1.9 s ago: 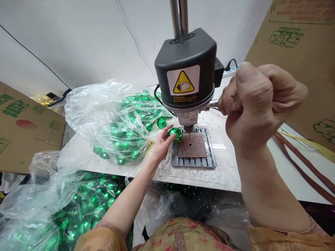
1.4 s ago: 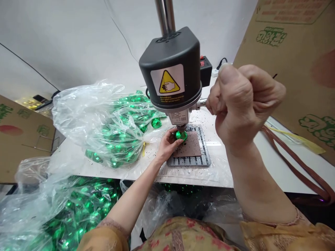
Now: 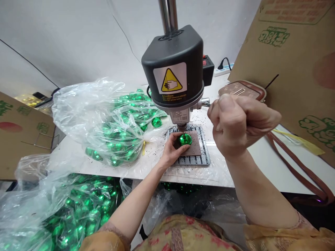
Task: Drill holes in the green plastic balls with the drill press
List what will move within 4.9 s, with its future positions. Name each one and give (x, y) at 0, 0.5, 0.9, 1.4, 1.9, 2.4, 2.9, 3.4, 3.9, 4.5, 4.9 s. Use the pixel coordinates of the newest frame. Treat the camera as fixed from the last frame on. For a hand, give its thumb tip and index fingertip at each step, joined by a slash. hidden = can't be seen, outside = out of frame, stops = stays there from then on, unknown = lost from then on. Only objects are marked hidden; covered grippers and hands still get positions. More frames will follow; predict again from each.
green faceted plastic ball: (185, 140) (185, 140) (186, 140) (182, 142) (187, 190) hidden hidden hidden hidden hidden hidden
green faceted plastic ball: hidden hidden hidden hidden hidden hidden (174, 131) (181, 137) (186, 140) stops
left hand: (190, 145)/(183, 135) (190, 145)/(183, 135) (190, 145)/(183, 135) (188, 148)/(180, 139) (187, 201)/(189, 193) (160, 119)/(160, 118) (168, 130)/(169, 124) (183, 140)/(180, 130) (190, 146)/(183, 134) stops
right hand: (219, 99)/(229, 130) (214, 113)/(228, 136) (209, 123)/(230, 141) (218, 72)/(231, 112) (222, 67)/(233, 107) (224, 73)/(230, 112) (225, 76)/(234, 113) (220, 84)/(225, 114) (225, 81)/(226, 111) (219, 103)/(229, 132) (215, 112)/(230, 136)

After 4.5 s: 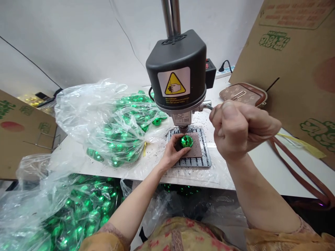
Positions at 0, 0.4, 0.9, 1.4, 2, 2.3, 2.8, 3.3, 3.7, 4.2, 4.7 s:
green faceted plastic ball: (187, 142) (187, 142) (187, 141) (187, 141) (169, 146) (167, 151) (171, 158) (174, 162) (176, 165) (179, 169) (182, 174)
left hand: (191, 147)/(184, 136) (190, 147)/(184, 136) (191, 147)/(184, 136) (191, 147)/(184, 136) (170, 149)/(165, 141) (166, 153)/(163, 144) (170, 163)/(165, 154) (171, 165)/(165, 157) (175, 170)/(168, 159) (178, 174)/(172, 161) (178, 179)/(176, 164)
right hand: (221, 106)/(231, 134) (218, 114)/(232, 138) (211, 124)/(231, 143) (220, 95)/(230, 127) (224, 41)/(229, 83) (225, 41)/(231, 85) (227, 39)/(233, 84) (226, 36)/(232, 85) (229, 39)/(234, 86) (228, 38)/(236, 87) (224, 37)/(234, 88)

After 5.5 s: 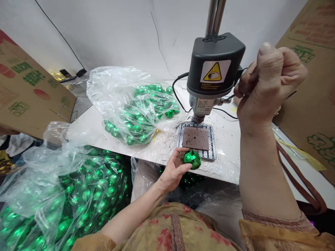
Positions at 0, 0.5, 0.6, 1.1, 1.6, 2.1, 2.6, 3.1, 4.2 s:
green faceted plastic ball: (192, 160) (193, 161) (193, 162) (193, 162) (192, 161) (192, 161) (192, 161) (189, 159) (184, 164)
left hand: (193, 165)/(188, 151) (200, 172)/(188, 153) (200, 173)/(189, 154) (198, 173)/(191, 155) (194, 164)/(189, 152) (196, 163)/(186, 153) (193, 159)/(186, 152) (182, 149)/(192, 150) (179, 147)/(190, 157)
right hand: (275, 34)/(258, 79) (280, 42)/(255, 81) (277, 42)/(253, 82) (275, 41)/(257, 84) (275, 43)/(259, 84) (277, 45)/(258, 84) (274, 44)/(257, 83) (278, 42)/(256, 84) (277, 49)/(254, 84)

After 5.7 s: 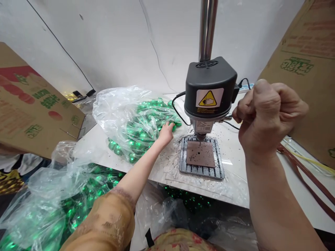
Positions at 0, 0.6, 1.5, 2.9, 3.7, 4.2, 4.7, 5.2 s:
green faceted plastic ball: (172, 126) (174, 131) (195, 146) (201, 149) (201, 150) (200, 149) (200, 149) (204, 210)
left hand: (170, 132)/(176, 127) (179, 133)/(177, 124) (198, 149)/(194, 139) (205, 155)/(200, 143) (204, 156)/(199, 143) (204, 156)/(199, 143) (205, 155)/(199, 143) (200, 221)/(217, 220)
right hand: (261, 82)/(254, 113) (260, 84)/(255, 115) (263, 83)/(257, 114) (252, 113)/(259, 140) (237, 131)/(256, 150) (236, 136)/(253, 154) (246, 109)/(254, 136) (256, 92)/(259, 123)

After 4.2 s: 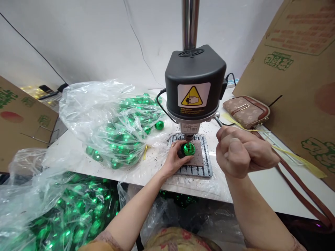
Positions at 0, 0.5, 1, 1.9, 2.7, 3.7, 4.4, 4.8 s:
green faceted plastic ball: (189, 149) (188, 149) (194, 211) hidden hidden hidden hidden hidden
green faceted plastic ball: (159, 125) (159, 125) (159, 125) (165, 128) (187, 148) (192, 150) stops
metal drill press feed lever: (219, 122) (220, 119) (219, 120) (220, 117) (226, 118) (223, 119) stops
left hand: (193, 156)/(188, 143) (193, 155)/(188, 142) (190, 223)/(206, 221) (169, 131)/(165, 122) (187, 153)/(181, 141) (194, 155)/(187, 142) stops
right hand: (225, 140)/(243, 159) (236, 111)/(243, 141) (249, 90)/(250, 128) (248, 95)/(248, 131) (250, 96)/(249, 131) (246, 114)/(244, 145) (228, 132)/(240, 154) (226, 139)/(240, 157)

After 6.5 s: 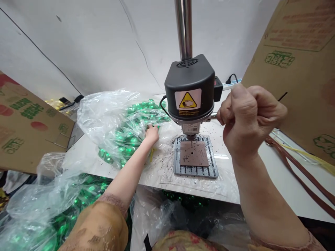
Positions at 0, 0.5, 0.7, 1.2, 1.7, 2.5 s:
green faceted plastic ball: (151, 128) (168, 133) (180, 142) (189, 148) (193, 150) (194, 149)
left hand: (156, 134)/(157, 128) (171, 133)/(166, 127) (181, 142)/(181, 136) (193, 153)/(188, 141) (199, 155)/(193, 143) (199, 156)/(192, 144)
right hand: (233, 87)/(238, 120) (234, 89)/(239, 122) (234, 90)/(238, 122) (237, 90)/(237, 123) (233, 99)/(242, 130) (224, 129)/(238, 149)

